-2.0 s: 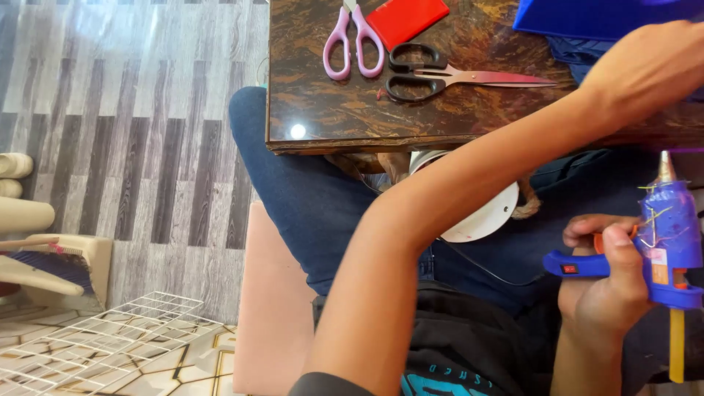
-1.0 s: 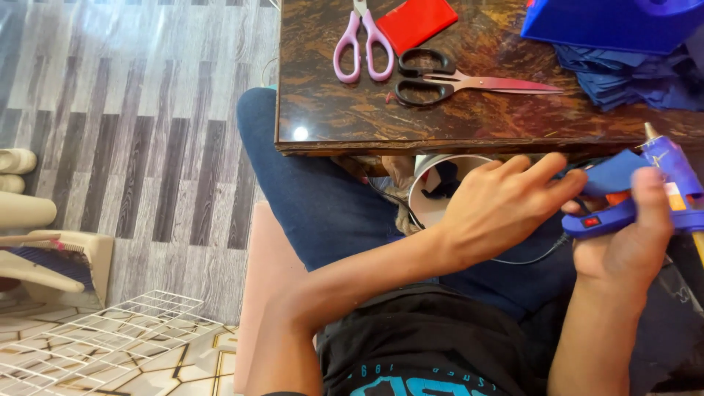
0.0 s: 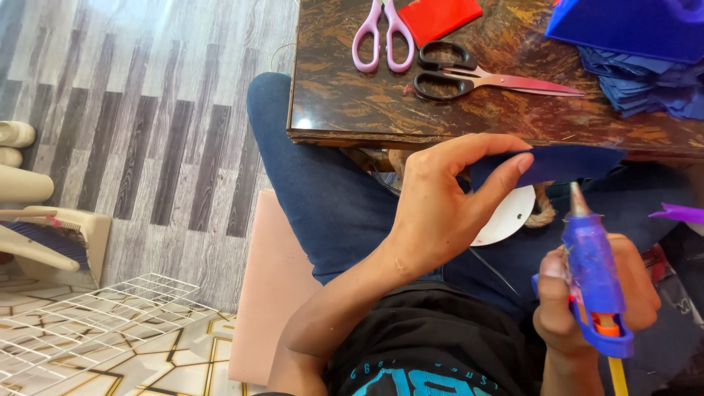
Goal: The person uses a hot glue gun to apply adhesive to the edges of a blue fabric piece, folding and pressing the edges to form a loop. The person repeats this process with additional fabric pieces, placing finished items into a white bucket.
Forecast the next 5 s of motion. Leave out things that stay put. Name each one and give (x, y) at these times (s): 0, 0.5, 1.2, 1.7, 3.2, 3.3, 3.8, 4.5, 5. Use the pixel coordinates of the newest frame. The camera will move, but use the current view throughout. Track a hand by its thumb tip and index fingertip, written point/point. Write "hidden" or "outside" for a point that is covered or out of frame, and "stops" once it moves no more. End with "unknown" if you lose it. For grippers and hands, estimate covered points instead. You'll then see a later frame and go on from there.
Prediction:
blue hot glue gun: (594, 270) (585, 273) (644, 220) (654, 213) (663, 244) (662, 245) (654, 235) (573, 290) (570, 284)
dark blue fabric strip: (550, 164) (560, 177) (547, 198) (524, 212) (516, 217) (516, 218) (504, 214) (506, 183) (506, 188)
left hand: (528, 162)/(525, 149) (537, 176)/(537, 162) (525, 191)/(527, 180) (520, 203)/(523, 197) (549, 236)/(543, 210) (549, 236)/(546, 210) (542, 234)/(540, 186) (523, 189)/(506, 126) (532, 198)/(514, 129)
right hand: (553, 260)/(557, 263) (554, 252)/(549, 278) (598, 218)/(606, 205) (580, 239)/(596, 237) (569, 221)/(613, 235) (567, 223)/(612, 230) (560, 223)/(602, 224) (537, 260)/(544, 280) (532, 252)/(543, 273)

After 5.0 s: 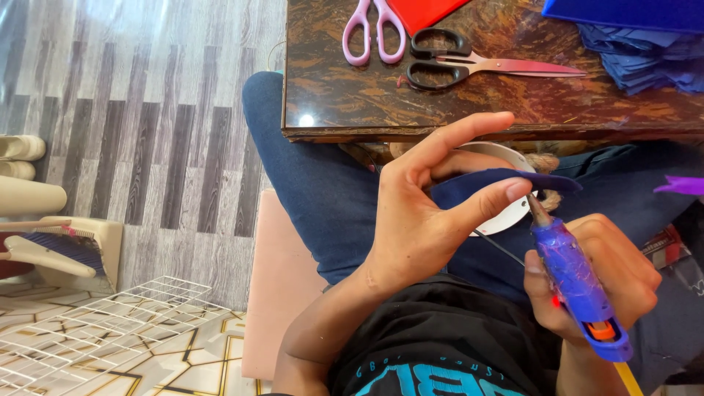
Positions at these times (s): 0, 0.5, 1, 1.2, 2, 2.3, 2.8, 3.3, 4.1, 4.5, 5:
blue hot glue gun: (574, 275) (605, 209) (634, 209) (622, 206) (616, 205) (619, 210) (618, 203) (687, 200) (629, 213) (631, 211) (668, 212)
dark blue fabric strip: (500, 180) (508, 194) (513, 205) (514, 206) (515, 209) (513, 203) (513, 199) (495, 185) (503, 201) (501, 194) (531, 180)
left hand: (527, 189)/(507, 118) (527, 202)/(519, 135) (546, 220)/(543, 154) (548, 221)/(545, 155) (549, 221)/(545, 157) (548, 216)/(539, 153) (549, 207)/(532, 134) (529, 194)/(510, 124) (534, 210)/(518, 140) (536, 203)/(520, 138) (498, 175)/(498, 160)
right hand: (533, 243)/(547, 264) (552, 215)/(567, 158) (589, 243)/(567, 169) (581, 236)/(561, 157) (564, 228)/(570, 152) (559, 233)/(567, 159) (574, 226)/(567, 175) (644, 198)/(624, 200) (539, 206)/(587, 194) (546, 221)/(607, 153) (586, 211)/(599, 201)

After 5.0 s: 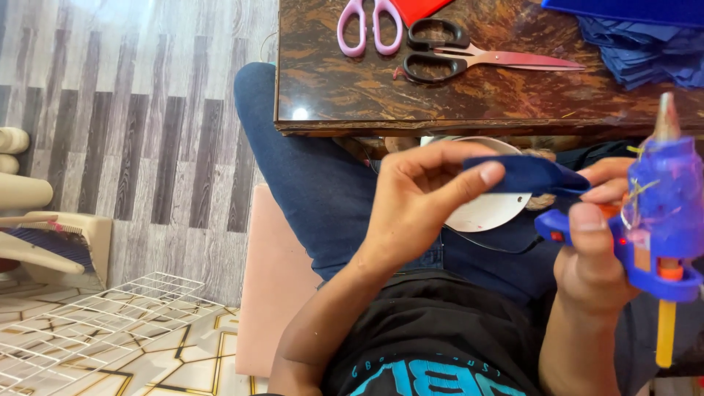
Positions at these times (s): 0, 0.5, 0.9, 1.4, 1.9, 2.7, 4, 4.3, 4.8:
blue hot glue gun: (664, 209) (554, 242) (553, 241) (554, 235) (682, 195) (686, 196) (684, 217) (685, 209) (678, 201)
dark blue fabric strip: (528, 176) (535, 126) (549, 139) (551, 137) (555, 149) (561, 177) (564, 180) (558, 187) (544, 181)
left hand: (496, 171)/(495, 156) (500, 120)/(504, 115) (519, 136)/(523, 123) (522, 136)/(526, 123) (519, 146)/(523, 136) (527, 212)/(534, 187) (426, 124)/(443, 150) (509, 196)/(520, 153) (516, 191)/(521, 185)
right hand: (582, 207)/(595, 197) (524, 224)/(532, 241) (524, 220)/(535, 242) (522, 218)/(535, 236) (610, 201)/(629, 186) (601, 182)/(643, 185) (617, 189)/(662, 190) (611, 194)/(653, 192) (621, 193)/(650, 171)

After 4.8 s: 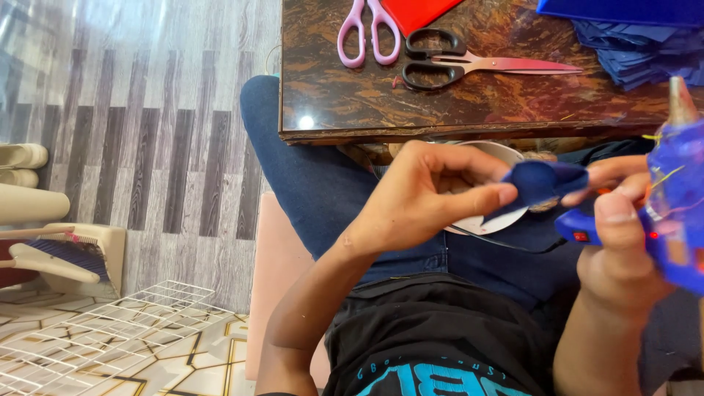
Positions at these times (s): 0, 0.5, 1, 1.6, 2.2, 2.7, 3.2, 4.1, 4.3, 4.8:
blue hot glue gun: (678, 200) (562, 258) (554, 254) (635, 253) (656, 216) (669, 207) (674, 202) (669, 176) (682, 197) (661, 170)
dark blue fabric strip: (541, 183) (539, 148) (542, 148) (555, 160) (560, 166) (562, 172) (571, 172) (561, 171) (550, 151) (552, 159)
left hand: (511, 194)/(517, 187) (512, 169)/(511, 156) (514, 172)/(513, 163) (527, 186)/(529, 177) (530, 194)/(531, 185) (530, 198)/(530, 186) (539, 205)/(532, 165) (535, 195)/(533, 192) (523, 189)/(523, 185) (523, 191)/(521, 182)
right hand: (620, 193)/(648, 171) (533, 234)/(533, 251) (524, 235)/(535, 249) (526, 215)/(580, 231) (548, 207)/(602, 206) (554, 199)/(609, 199) (567, 204)/(611, 198) (578, 200)/(597, 184) (611, 187)/(638, 177) (548, 193)/(598, 174)

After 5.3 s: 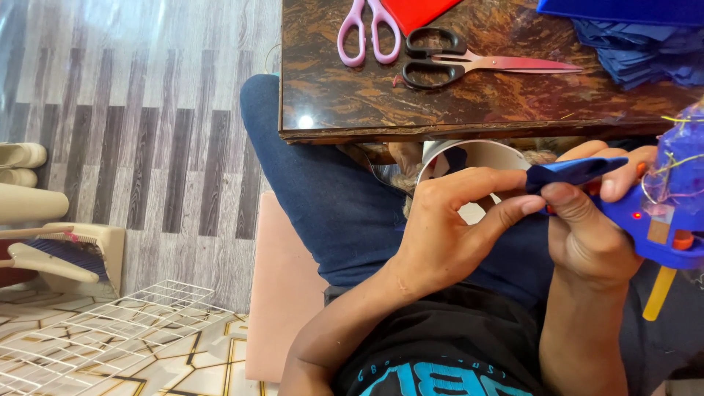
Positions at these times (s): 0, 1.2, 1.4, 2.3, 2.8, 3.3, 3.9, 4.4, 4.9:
blue hot glue gun: (675, 192) (689, 218) (691, 223) outside outside (689, 229) (673, 162) (671, 189) (642, 252)
dark blue fabric strip: hidden hidden hidden hidden hidden hidden (613, 199) (571, 207) (513, 132)
left hand: (536, 206)/(534, 185) (450, 187)/(442, 202) (464, 172)/(430, 203) outside unknown
right hand: (553, 186)/(615, 191) (624, 195)/(657, 190) (634, 201)/(667, 195) (677, 223)/(689, 217) (663, 236)/(670, 228) (680, 200)/(668, 205) (671, 178)/(633, 165) (576, 200)/(609, 180) (580, 252)/(571, 216)

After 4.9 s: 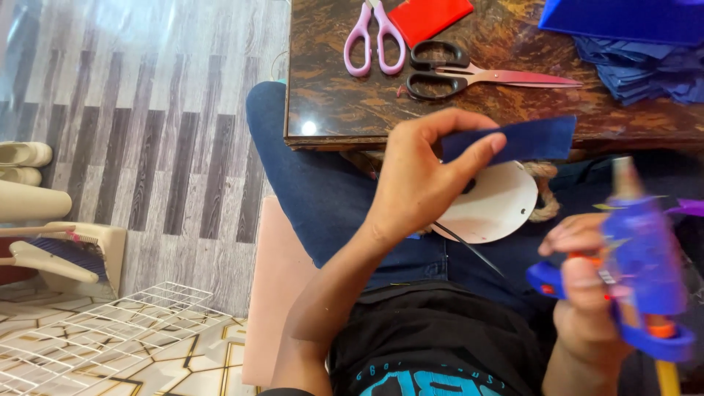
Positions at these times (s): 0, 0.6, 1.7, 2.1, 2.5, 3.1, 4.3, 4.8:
blue hot glue gun: (644, 262) (570, 239) (634, 174) (639, 190) (648, 202) (652, 212) (651, 247) (575, 273)
dark blue fabric strip: (517, 141) (529, 152) (520, 184) (510, 193) (505, 186) (506, 194) (507, 171) (507, 166)
left hand: (501, 142)/(498, 135) (513, 146)/(514, 137) (511, 178)/(509, 171) (514, 187)/(514, 181) (522, 188)/(524, 180) (543, 218)/(539, 193) (528, 180)/(518, 102) (527, 175)/(513, 97)
right hand: (582, 260)/(573, 225) (534, 238)/(542, 236) (591, 184)/(581, 183) (567, 220)/(576, 209) (554, 209)/(587, 214) (556, 207)/(590, 218) (577, 235)/(619, 171) (535, 249)/(541, 275)

